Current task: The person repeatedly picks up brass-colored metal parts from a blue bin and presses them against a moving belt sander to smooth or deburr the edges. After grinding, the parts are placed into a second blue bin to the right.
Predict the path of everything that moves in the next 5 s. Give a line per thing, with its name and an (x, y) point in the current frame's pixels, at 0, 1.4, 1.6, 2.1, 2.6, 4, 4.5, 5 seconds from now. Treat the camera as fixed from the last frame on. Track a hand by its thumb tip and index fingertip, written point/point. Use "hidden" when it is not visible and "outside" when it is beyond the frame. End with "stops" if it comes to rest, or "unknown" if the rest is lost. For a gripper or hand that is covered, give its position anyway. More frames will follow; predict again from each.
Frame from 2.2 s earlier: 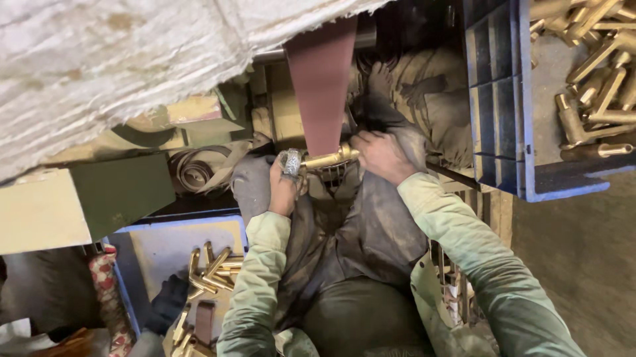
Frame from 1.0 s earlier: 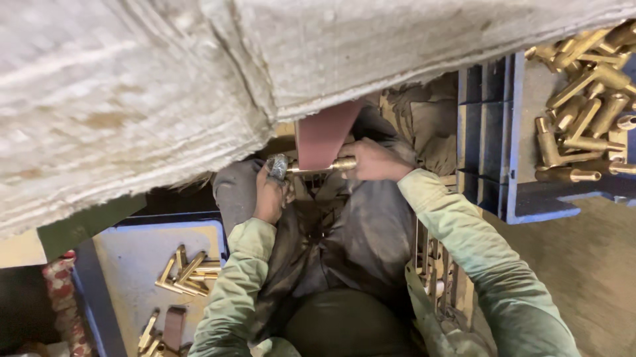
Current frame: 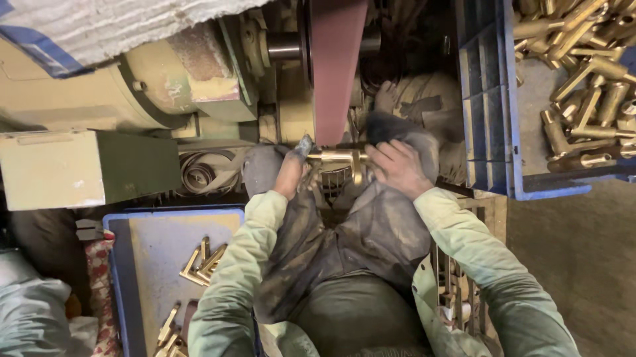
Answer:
left hand: (303, 148)/(308, 165) (304, 149)/(310, 158) (300, 151)/(307, 154) (304, 150)/(312, 146) (304, 151)/(310, 150) (300, 150)/(308, 163) (306, 144)/(313, 157) (301, 158)/(306, 148)
right hand: (376, 166)/(369, 148) (360, 145)/(369, 160) (363, 151)/(371, 165) (363, 157)/(361, 142) (354, 154)/(354, 146) (369, 142)/(373, 152) (372, 162)/(375, 148) (371, 151)/(369, 154)

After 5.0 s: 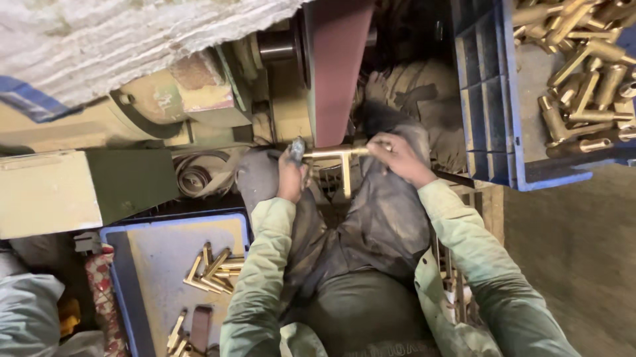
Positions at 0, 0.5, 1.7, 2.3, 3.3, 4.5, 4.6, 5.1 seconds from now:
L-shaped brass handle: (336, 156) (331, 151) (331, 146) (329, 148) (334, 145) (284, 205) (257, 202) hidden
brass holding rod: (370, 150) (361, 148) (363, 146) (357, 146) (371, 144) (338, 211) (344, 229) (480, 157)
left hand: (299, 158)/(303, 147) (291, 149)/(296, 148) (297, 150)/(302, 150) (297, 145)/(301, 150) (300, 147)/(307, 151) (321, 230)/(321, 219) (298, 241)/(298, 232) (227, 219)/(229, 219)
right hand: (370, 147)/(368, 150) (358, 149)/(359, 150) (358, 152)/(359, 140) (358, 138)/(359, 150) (363, 148)/(363, 142) (338, 212)/(336, 206) (336, 213)/(338, 210) (468, 160)/(465, 154)

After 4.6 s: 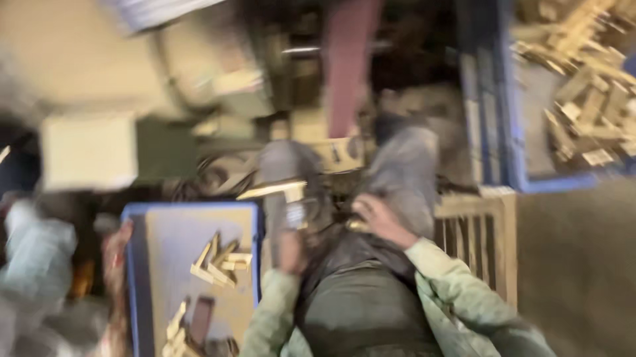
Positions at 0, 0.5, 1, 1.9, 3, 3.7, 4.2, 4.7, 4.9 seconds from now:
L-shaped brass handle: (278, 189) hidden hidden (185, 267) stops
L-shaped brass handle: (580, 77) (580, 77) (590, 82) (328, 198) (319, 183) (345, 197) (349, 157) (352, 146) (347, 145)
brass holding rod: (358, 224) (494, 156) (458, 172) (389, 204) (360, 202) (365, 217) (391, 155) (383, 139) (378, 137)
left hand: (313, 235)/(314, 226) (249, 210)/(251, 210) (239, 194)/(246, 194) (314, 186)/(332, 177) (314, 171)/(307, 155) (331, 173)/(339, 161) (309, 158)/(316, 150) (320, 150)/(324, 137) (315, 140)/(323, 136)
right hand: (351, 207)/(353, 206) (482, 158)/(479, 154) (572, 85)/(588, 82) (381, 217)/(379, 191) (377, 192)/(359, 213) (348, 222)/(353, 212) (390, 157)/(390, 153) (385, 136)/(388, 141) (380, 134)/(382, 139)

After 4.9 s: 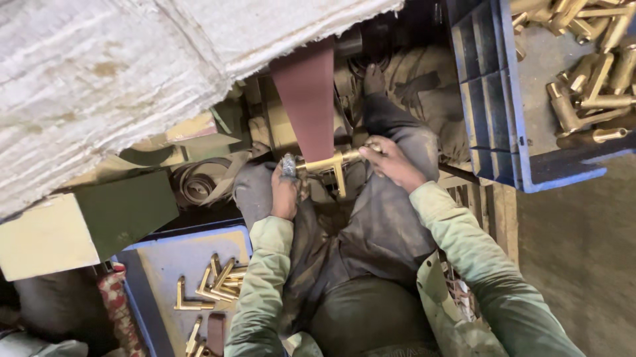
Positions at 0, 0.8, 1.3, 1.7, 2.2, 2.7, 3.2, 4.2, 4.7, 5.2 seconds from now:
L-shaped brass handle: (328, 166) (317, 173) (316, 170) (323, 171) (323, 165) (319, 168) (320, 171) (328, 164) stops
right hand: (362, 149)/(364, 153) (360, 173)/(360, 157) (352, 168)/(354, 152) (354, 157)/(356, 155) (350, 146)/(363, 159) (353, 169)/(355, 154) (360, 174)/(361, 157) (360, 152)/(360, 156) (368, 167)/(368, 151) (362, 161)/(366, 148)

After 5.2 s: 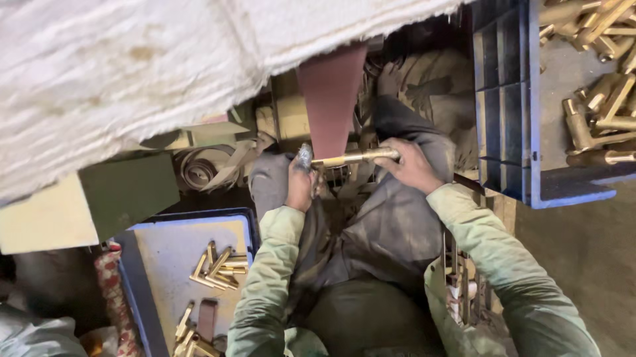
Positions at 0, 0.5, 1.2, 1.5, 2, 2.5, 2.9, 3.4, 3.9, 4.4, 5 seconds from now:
L-shaped brass handle: (340, 161) (346, 154) (334, 162) (334, 161) (339, 161) (333, 161) (341, 170) (336, 163) (327, 163) (328, 159) (329, 158)
brass holding rod: (381, 154) (370, 146) (371, 159) (373, 157) (370, 154) (369, 160) (371, 154) (372, 156) (363, 157) (367, 156) (357, 154)
left hand: (306, 156)/(316, 159) (308, 155)/(313, 156) (305, 168)/(304, 155) (300, 161)/(306, 159) (300, 159)/(306, 158) (294, 160)/(297, 152) (296, 168)/(297, 157) (294, 164)/(298, 153) (290, 162)/(296, 153) (294, 159)/(298, 152) (297, 155)/(302, 150)
right hand: (374, 161)/(379, 148) (374, 140)/(383, 154) (379, 164)/(377, 149) (372, 164)/(375, 148) (365, 147)/(376, 161) (377, 166)/(377, 152) (365, 160)/(366, 149) (362, 162)/(364, 152) (361, 167)/(364, 151) (359, 144)/(366, 166) (362, 156)/(361, 148)

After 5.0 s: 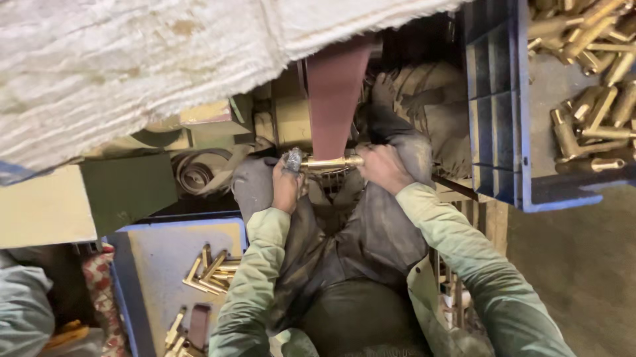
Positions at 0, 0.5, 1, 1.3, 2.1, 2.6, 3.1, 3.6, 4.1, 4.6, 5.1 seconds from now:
L-shaped brass handle: (327, 164) (333, 157) (337, 168) (326, 178) (322, 174) (325, 174) (329, 174) (327, 175) (335, 178) (331, 171) (329, 170)
brass holding rod: (355, 161) (361, 153) (368, 164) (354, 172) (350, 171) (354, 170) (358, 167) (369, 173) (355, 177) (356, 170) (357, 165)
left hand: (294, 160)/(300, 155) (308, 164)/(295, 149) (299, 189)/(297, 164) (293, 179)/(291, 162) (290, 173)/(294, 172) (291, 175)/(296, 171) (303, 188)/(305, 196) (287, 177)/(292, 167) (300, 167)/(306, 180) (305, 169)/(307, 172) (298, 165)/(303, 165)
right hand: (360, 163)/(358, 155) (360, 151)/(362, 145) (366, 174)/(367, 163) (359, 176)/(357, 166) (356, 172)/(349, 163) (356, 174)/(346, 167) (358, 182)/(347, 163) (352, 173)/(360, 189) (365, 179)/(357, 168) (354, 177)/(357, 163) (347, 176)/(352, 162)

